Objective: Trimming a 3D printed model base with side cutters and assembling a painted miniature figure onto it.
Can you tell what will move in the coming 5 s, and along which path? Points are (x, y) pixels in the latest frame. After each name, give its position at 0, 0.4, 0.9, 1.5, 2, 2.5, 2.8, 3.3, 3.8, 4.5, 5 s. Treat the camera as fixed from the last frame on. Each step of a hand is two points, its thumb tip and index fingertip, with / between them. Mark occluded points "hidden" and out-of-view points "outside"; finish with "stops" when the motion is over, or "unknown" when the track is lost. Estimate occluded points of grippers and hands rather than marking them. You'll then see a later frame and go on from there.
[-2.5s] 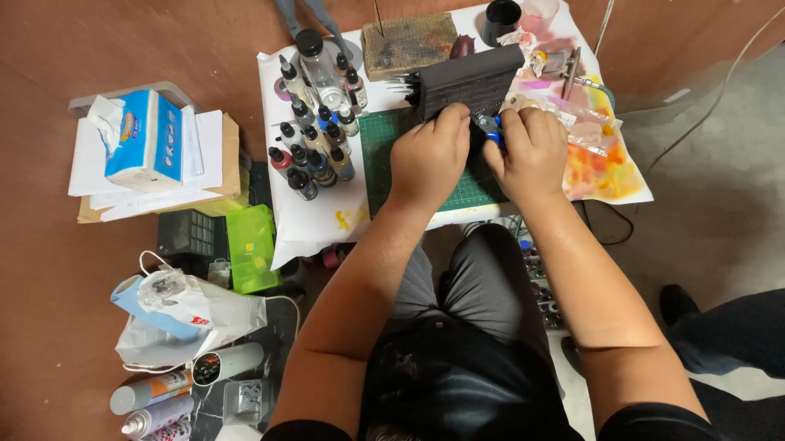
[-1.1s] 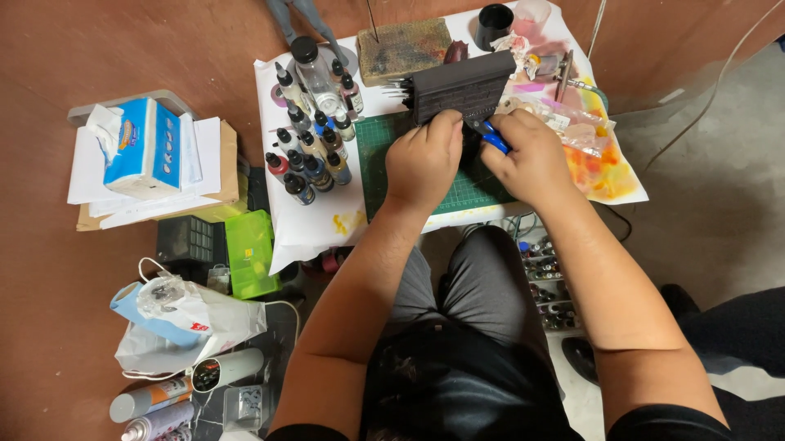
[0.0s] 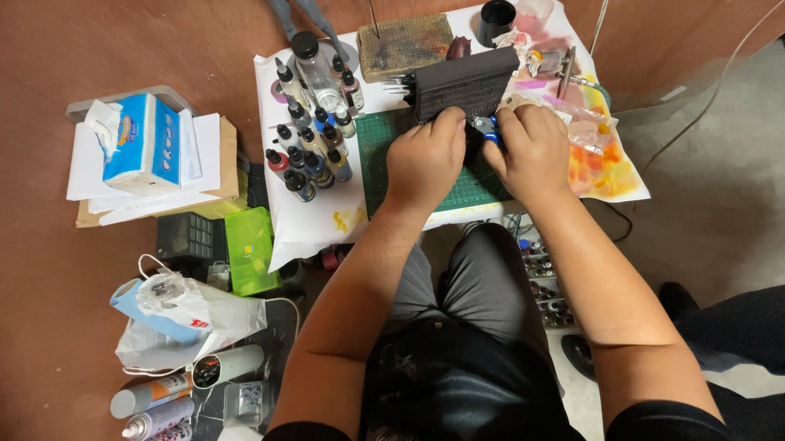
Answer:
dark red figure statue with black brick wall base: (464, 93) (463, 94) (463, 92) (463, 94) (463, 94) (463, 99) (463, 102) (455, 111) stops
blue-handled side cutters: (488, 130) (489, 129) (489, 130) (492, 134) (492, 133) (548, 139) (531, 154) (544, 165) stops
thin metal chain: hidden hidden hidden hidden hidden (473, 131) (474, 132) (450, 135) (449, 133) (452, 136) (452, 130)
left hand: (457, 119)/(458, 117) (458, 120)/(457, 116) (457, 118)/(460, 116) (457, 118)/(461, 116) (457, 119)/(459, 116) (455, 126)/(459, 119) (453, 135)/(461, 122) (409, 152)/(392, 129) (428, 160)/(410, 135) stops
right hand: (487, 133)/(502, 115) (485, 132)/(505, 113) (485, 134)/(502, 115) (486, 137)/(498, 119) (487, 136)/(499, 119) (540, 148)/(559, 133) (524, 160)/(539, 142) (489, 150)/(490, 148) (454, 143)/(460, 143) (491, 140)/(492, 145) (510, 106)/(499, 103)

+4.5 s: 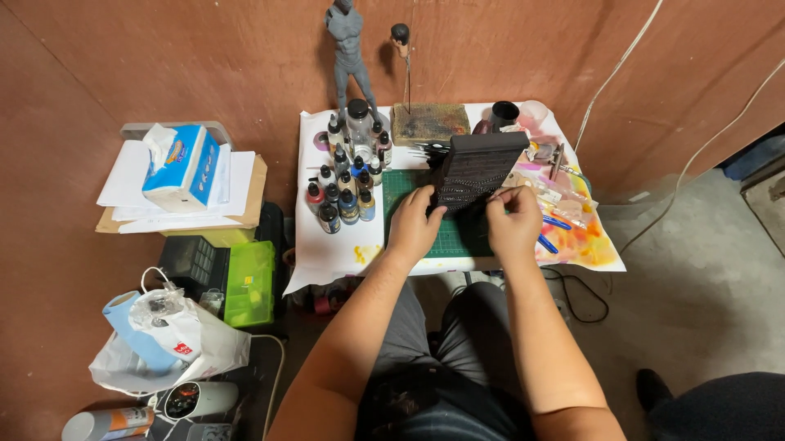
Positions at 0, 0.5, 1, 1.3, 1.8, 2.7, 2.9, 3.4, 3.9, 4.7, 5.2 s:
dark red figure statue with black brick wall base: (476, 174) (477, 174) (477, 176) (478, 174) (455, 173) (472, 177) stops
thin metal chain: (469, 192) (471, 186) (475, 184) (475, 186) (452, 200) (460, 192) (463, 193) (475, 188) stops
left hand: (443, 207)/(430, 188) (443, 207)/(431, 189) (443, 207)/(432, 189) (446, 211)/(434, 193) (446, 223)/(432, 212) (436, 224)/(413, 170) (436, 225)/(418, 173) (449, 247)/(437, 210) (435, 211)/(443, 202) (444, 183)/(444, 185) (444, 183)/(445, 181)
right hand: (500, 200)/(501, 204) (520, 173)/(512, 170) (552, 157)/(548, 153) (554, 169)/(548, 168) (530, 187)/(528, 185) (520, 160)/(521, 149) (498, 169)/(501, 155) (490, 144)/(492, 134) (500, 134)/(492, 128) (520, 144)/(501, 132) (503, 191)/(511, 184)

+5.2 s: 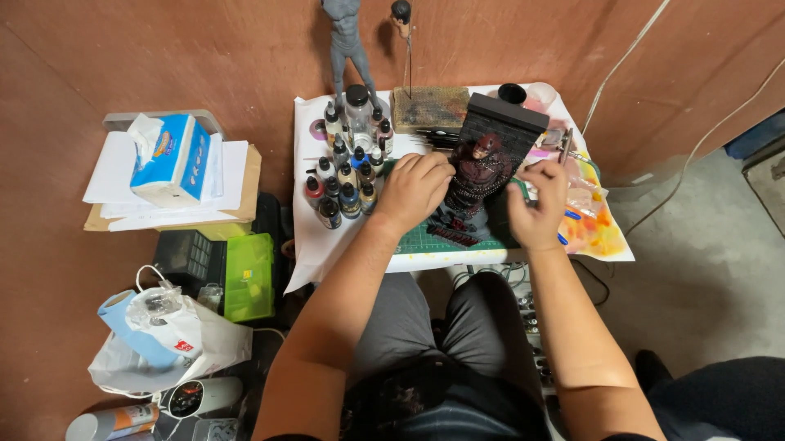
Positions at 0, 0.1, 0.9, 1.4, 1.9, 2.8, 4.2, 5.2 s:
left hand: (450, 175)/(450, 173) (452, 176)/(451, 173) (455, 179)/(455, 174) (476, 195)/(452, 170) (498, 194)/(454, 134) (488, 190)/(458, 139) (459, 180)/(460, 128) (475, 189)/(473, 176)
right hand: (511, 182)/(519, 174) (500, 188)/(502, 180) (506, 178)/(508, 177) (506, 177)/(507, 176) (516, 176)/(510, 175) (523, 164)/(522, 161) (508, 181)/(508, 181) (483, 195)/(481, 191)

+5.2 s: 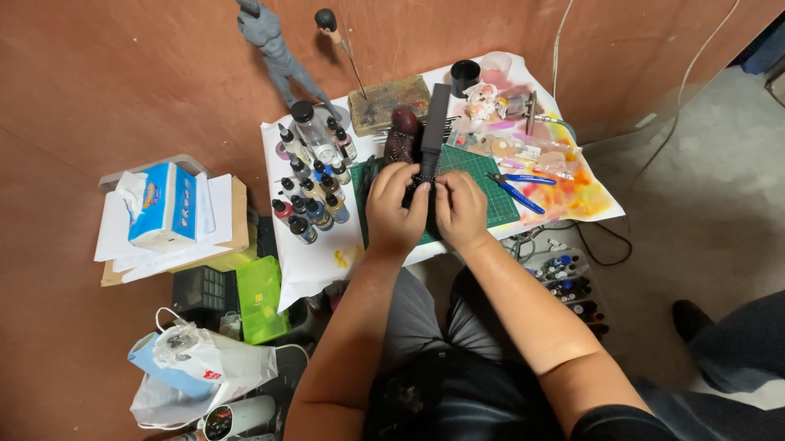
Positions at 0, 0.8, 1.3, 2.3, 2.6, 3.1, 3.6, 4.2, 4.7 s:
thin metal chain: (418, 179) (423, 164) (431, 159) (432, 168) (430, 169) (429, 162) stops
left hand: (424, 181)/(419, 169) (412, 163)/(400, 160) (403, 174)/(404, 158) (406, 170)/(406, 155) (403, 167)/(404, 152) stops
right hand: (441, 183)/(438, 180) (422, 175)/(419, 176) (418, 177)/(416, 174) (483, 173)/(484, 169) (487, 181)/(488, 180) (433, 169)/(441, 166) (448, 160)/(451, 164) (457, 159)/(447, 154) (446, 162)/(442, 165)

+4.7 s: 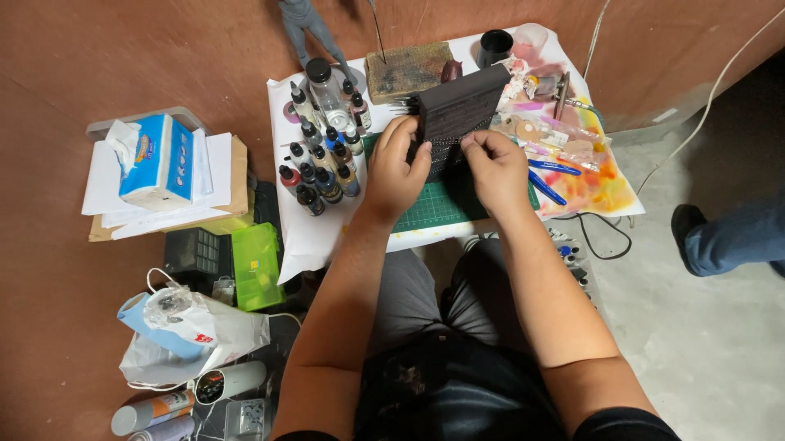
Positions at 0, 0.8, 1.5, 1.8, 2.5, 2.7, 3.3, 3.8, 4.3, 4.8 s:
thin metal chain: (450, 141) (451, 142) (443, 140) (441, 141) (443, 137) (446, 140) (447, 140) (461, 136) (470, 131) (460, 132)
left hand: (424, 143)/(425, 125) (431, 147)/(420, 118) (429, 145)/(415, 115) (428, 144)/(413, 114) (429, 143)/(413, 118) (430, 143)/(416, 119) (461, 164)/(461, 151) (474, 153)/(474, 139) (480, 136)/(479, 134) (479, 136)/(481, 140)
right hand: (469, 142)/(464, 144) (469, 138)/(464, 141) (455, 141)/(453, 146) (454, 141)/(454, 143) (461, 137)/(463, 139) (465, 133)/(465, 133) (469, 129)/(467, 130) (479, 133)/(476, 132) (488, 143)/(479, 139) (514, 127)/(511, 113)

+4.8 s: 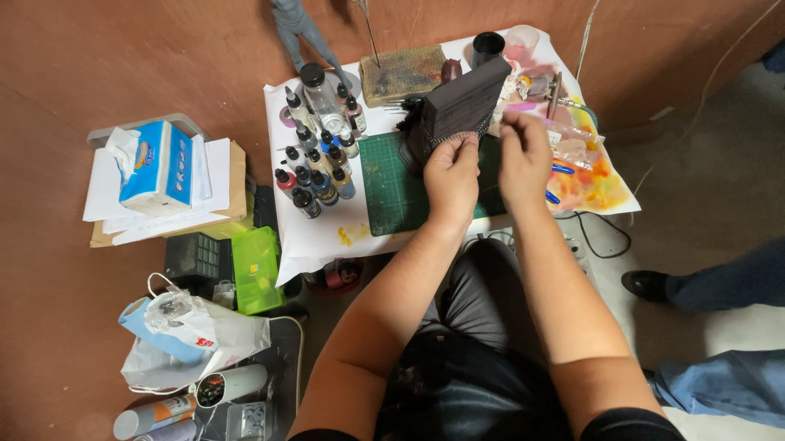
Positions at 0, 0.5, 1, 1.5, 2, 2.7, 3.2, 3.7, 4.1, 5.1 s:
dark red figure statue with black brick wall base: (460, 110) (448, 117) (442, 123) stops
blue-handled side cutters: (556, 179) (556, 179) (556, 179) (526, 173) (537, 170) (474, 163) (472, 162) (473, 165) stops
thin metal chain: (456, 135) (445, 138) (436, 143) stops
left hand: (475, 139)/(477, 142) (455, 140)/(459, 139) (442, 145)/(447, 148) (443, 148)/(449, 148) (443, 150)/(448, 152) stops
right hand: (509, 129)/(506, 116) (476, 132)/(480, 109) (470, 138)/(474, 116) (527, 184)/(537, 163) (528, 174)/(538, 159) (474, 172)/(477, 151) (474, 170)/(477, 150) (469, 173)/(473, 154) stops

